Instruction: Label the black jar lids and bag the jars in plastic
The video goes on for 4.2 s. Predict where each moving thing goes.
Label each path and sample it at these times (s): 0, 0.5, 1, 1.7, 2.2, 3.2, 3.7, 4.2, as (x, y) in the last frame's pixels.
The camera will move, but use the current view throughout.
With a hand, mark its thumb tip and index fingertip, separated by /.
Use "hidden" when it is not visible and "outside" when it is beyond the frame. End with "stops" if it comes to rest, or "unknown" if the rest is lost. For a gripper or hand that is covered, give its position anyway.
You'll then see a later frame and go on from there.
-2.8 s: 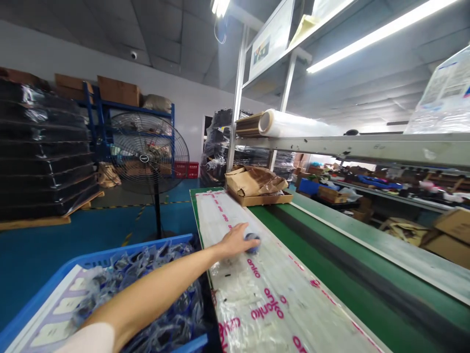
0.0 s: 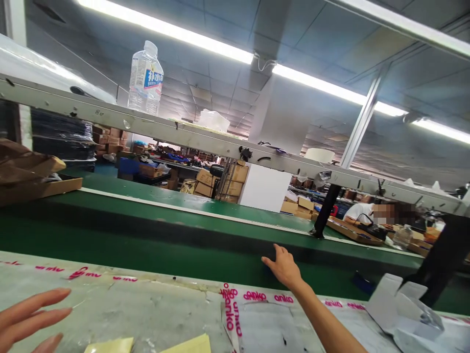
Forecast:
blue jar with black lid: hidden (237, 275) (146, 337) (150, 323) (153, 326) (134, 343) stops
yellow label sheet: (110, 346) (110, 346) (110, 346) outside outside outside outside outside
right hand: (265, 256)/(267, 246) (233, 274)/(235, 259) (160, 340)/(176, 289) (160, 328)/(157, 292) (161, 333)/(160, 294) (128, 343)/outside unknown

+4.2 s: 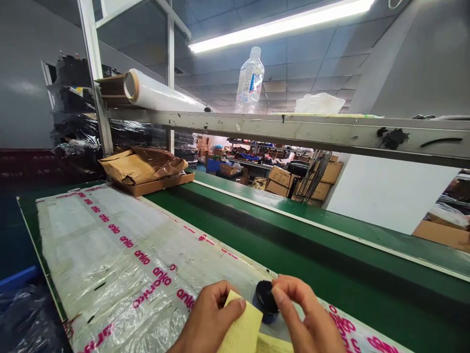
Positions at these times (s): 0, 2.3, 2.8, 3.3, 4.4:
blue jar with black lid: (267, 301) (272, 298) (275, 295) (275, 294) (275, 300)
yellow label sheet: (241, 327) (226, 294) stops
left hand: (245, 298)/(238, 311) (271, 322)/(273, 293) (267, 314)/(273, 291) stops

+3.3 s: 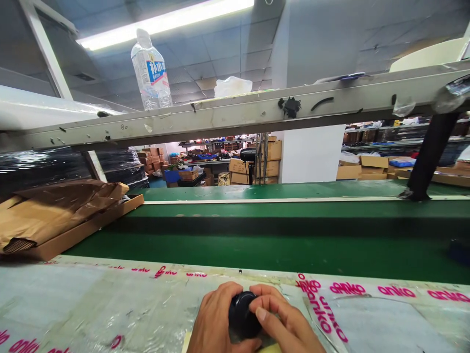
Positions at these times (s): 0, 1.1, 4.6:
blue jar with black lid: (244, 315) (248, 318) (145, 295)
blue jar with black lid: (460, 250) (460, 250) (283, 285)
left hand: (248, 335)/(247, 304) (248, 336)/(248, 301) (213, 303)/(217, 304)
right hand: (255, 304)/(251, 319) (253, 316)/(250, 301) (280, 271)/(286, 261)

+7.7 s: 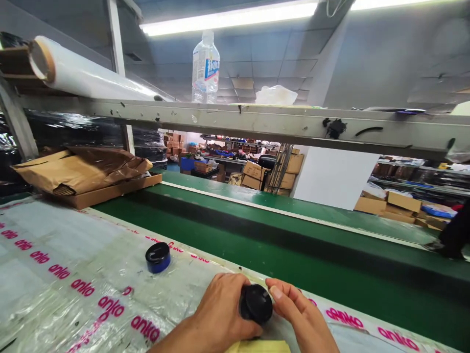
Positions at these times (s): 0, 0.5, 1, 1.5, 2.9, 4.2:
left hand: (255, 336)/(250, 303) (246, 334)/(252, 295) (245, 337)/(254, 294) (247, 334)/(257, 294) (245, 328)/(258, 295) (242, 331)/(258, 295)

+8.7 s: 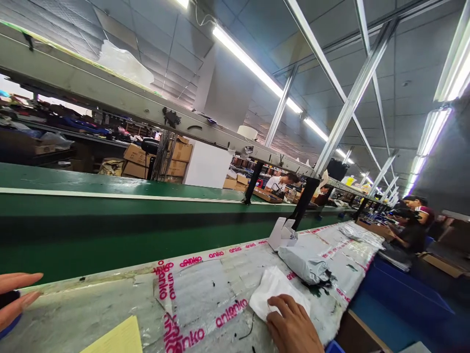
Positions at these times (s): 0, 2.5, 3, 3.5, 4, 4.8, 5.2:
small clear plastic bag: (278, 294) (32, 321) (22, 294) (6, 269) outside outside outside
right hand: (271, 320)/(265, 325) (38, 297)/(53, 316) outside/(19, 307) (30, 263)/(27, 272) (28, 302)/(23, 311) (37, 325)/(22, 336) (53, 322)/(35, 333)

